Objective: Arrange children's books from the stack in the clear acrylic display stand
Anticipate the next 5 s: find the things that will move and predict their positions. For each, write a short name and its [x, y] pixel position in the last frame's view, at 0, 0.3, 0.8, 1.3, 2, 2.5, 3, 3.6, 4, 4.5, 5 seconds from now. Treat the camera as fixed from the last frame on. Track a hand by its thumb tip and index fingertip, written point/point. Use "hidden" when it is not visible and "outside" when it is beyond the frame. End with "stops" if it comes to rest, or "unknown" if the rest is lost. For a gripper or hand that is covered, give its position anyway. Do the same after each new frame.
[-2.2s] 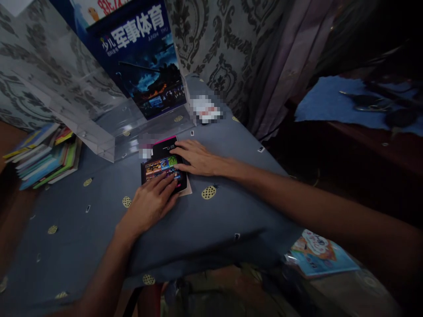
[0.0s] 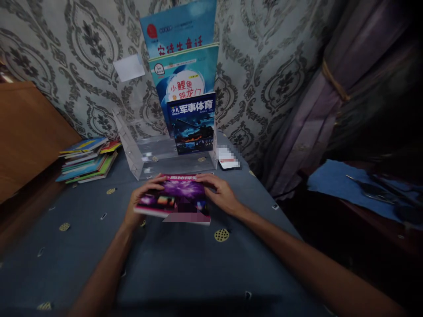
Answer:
magenta and purple book: [175, 199] [181, 207] [181, 210] [176, 209] [177, 209] [181, 205] [186, 199] [187, 198] [185, 200] [182, 200] [185, 198]
left hand: [160, 193]/[164, 189] [163, 197]/[171, 194] [178, 198]/[178, 195] [197, 204]/[192, 203] [198, 205]/[193, 202] [164, 220]/[169, 206] [183, 229]/[185, 209] [186, 225]/[189, 216] [178, 207]/[180, 200] [167, 191]/[165, 183] [168, 190]/[170, 183]
right hand: [202, 187]/[193, 183] [206, 192]/[194, 188] [209, 192]/[193, 184] [213, 183]/[202, 172] [211, 188]/[199, 181] [205, 192]/[192, 184] [204, 190]/[192, 180] [194, 205]/[191, 183] [197, 235]/[186, 193] [198, 237]/[187, 196] [203, 192]/[194, 181]

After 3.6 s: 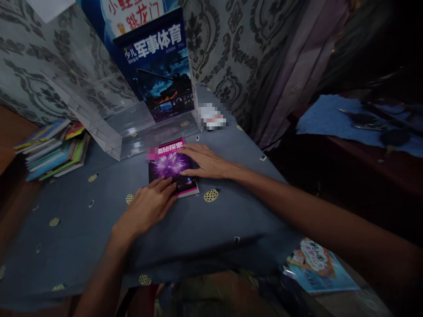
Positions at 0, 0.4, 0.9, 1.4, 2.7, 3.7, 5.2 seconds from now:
magenta and purple book: [172, 169] [171, 171] [168, 172] [169, 169] [151, 109] [150, 61] [161, 79]
left hand: [175, 195]/[178, 185] [163, 180]/[165, 172] [150, 166]/[147, 158] [147, 165]/[149, 157] [135, 122]/[134, 106] [134, 83]/[129, 53] [144, 100]/[142, 93]
right hand: [180, 174]/[174, 152] [188, 201]/[171, 164] [188, 203]/[173, 166] [188, 158]/[177, 149] [178, 101]/[167, 99] [181, 62]/[168, 50] [184, 73]/[175, 70]

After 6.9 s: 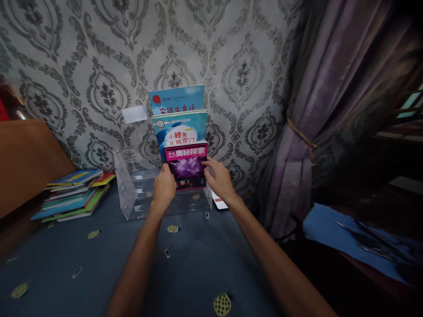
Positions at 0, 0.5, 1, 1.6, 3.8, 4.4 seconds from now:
left hand: [170, 175]/[170, 169] [170, 175]/[170, 170] [169, 175]/[170, 169] [170, 173]/[170, 169] [135, 242]/[136, 251] [91, 179]/[85, 179]
right hand: [205, 169]/[198, 164] [207, 168]/[201, 163] [208, 167]/[200, 162] [209, 167]/[201, 162] [137, 249]/[132, 259] [144, 246]/[135, 255]

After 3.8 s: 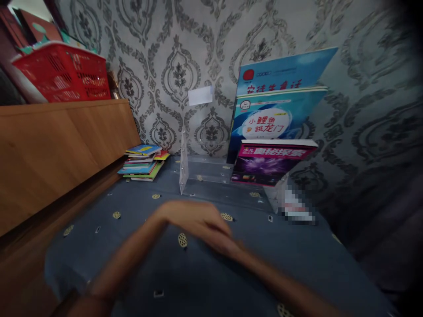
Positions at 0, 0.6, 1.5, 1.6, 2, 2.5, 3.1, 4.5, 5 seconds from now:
blue book with yellow heart: [143, 151] [145, 149] [141, 165] [141, 170] [147, 200] [148, 203] [156, 215] [265, 264] [266, 266]
left hand: [212, 218]/[206, 225] [155, 153]/[150, 152] [140, 178]/[143, 173] [141, 185]/[144, 179] [144, 216]/[148, 209] [144, 190]/[141, 187] [153, 199]/[151, 194] [257, 230]/[257, 219] [228, 213]/[235, 210]
right hand: [195, 222]/[190, 228] [200, 223]/[192, 227] [199, 223]/[190, 227] [199, 223]/[191, 227] [199, 224]/[190, 228] [198, 224]/[190, 228] [208, 227]/[199, 227] [278, 222]/[265, 214] [280, 224]/[267, 216]

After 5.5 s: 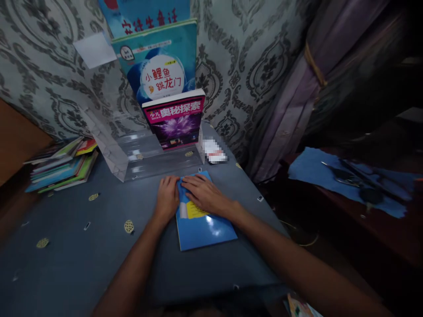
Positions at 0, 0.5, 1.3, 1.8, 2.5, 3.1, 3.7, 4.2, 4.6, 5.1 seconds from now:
blue book with yellow heart: [202, 210] [203, 209] [198, 208] [200, 208] [194, 202] [191, 198] [192, 197] [193, 199] [196, 195] [195, 193]
left hand: [175, 185]/[182, 181] [177, 186]/[183, 180] [222, 243]/[223, 221] [226, 243]/[227, 227] [192, 235]/[200, 224] [214, 201]/[206, 196] [216, 201]/[206, 193] [193, 198]/[189, 189] [194, 198]/[187, 191] [196, 197]/[188, 185]
right hand: [186, 192]/[179, 186] [200, 178]/[193, 176] [203, 178]/[193, 174] [204, 176]/[195, 172] [219, 161]/[214, 166] [231, 160]/[222, 164] [230, 160]/[220, 162] [218, 166]/[212, 159] [211, 167]/[205, 159] [210, 166]/[202, 159]

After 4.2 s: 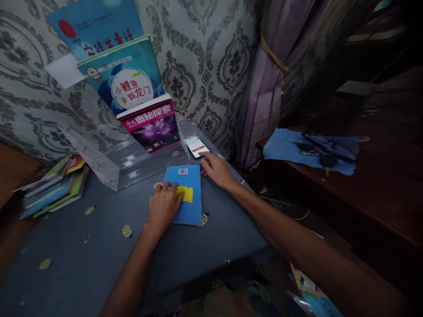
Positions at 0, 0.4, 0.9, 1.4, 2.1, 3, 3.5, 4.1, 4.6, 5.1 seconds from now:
blue book with yellow heart: [182, 194] [184, 190] [184, 188] [184, 187] [184, 186] [182, 189] [181, 190] [179, 192] [177, 178] [178, 196]
left hand: [181, 192]/[177, 186] [182, 193]/[176, 188] [185, 191]/[177, 183] [194, 201]/[190, 190] [200, 208]/[200, 197] [164, 190]/[169, 183] [161, 186]/[159, 177] [159, 187]/[160, 182] [154, 191]/[159, 182] [153, 212]/[167, 201]
right hand: [200, 160]/[195, 155] [195, 162]/[189, 156] [194, 161]/[187, 156] [196, 166]/[188, 162] [200, 182]/[192, 177] [194, 193]/[188, 182] [195, 194]/[188, 184] [191, 189]/[187, 175] [190, 173]/[185, 167] [199, 186]/[188, 186]

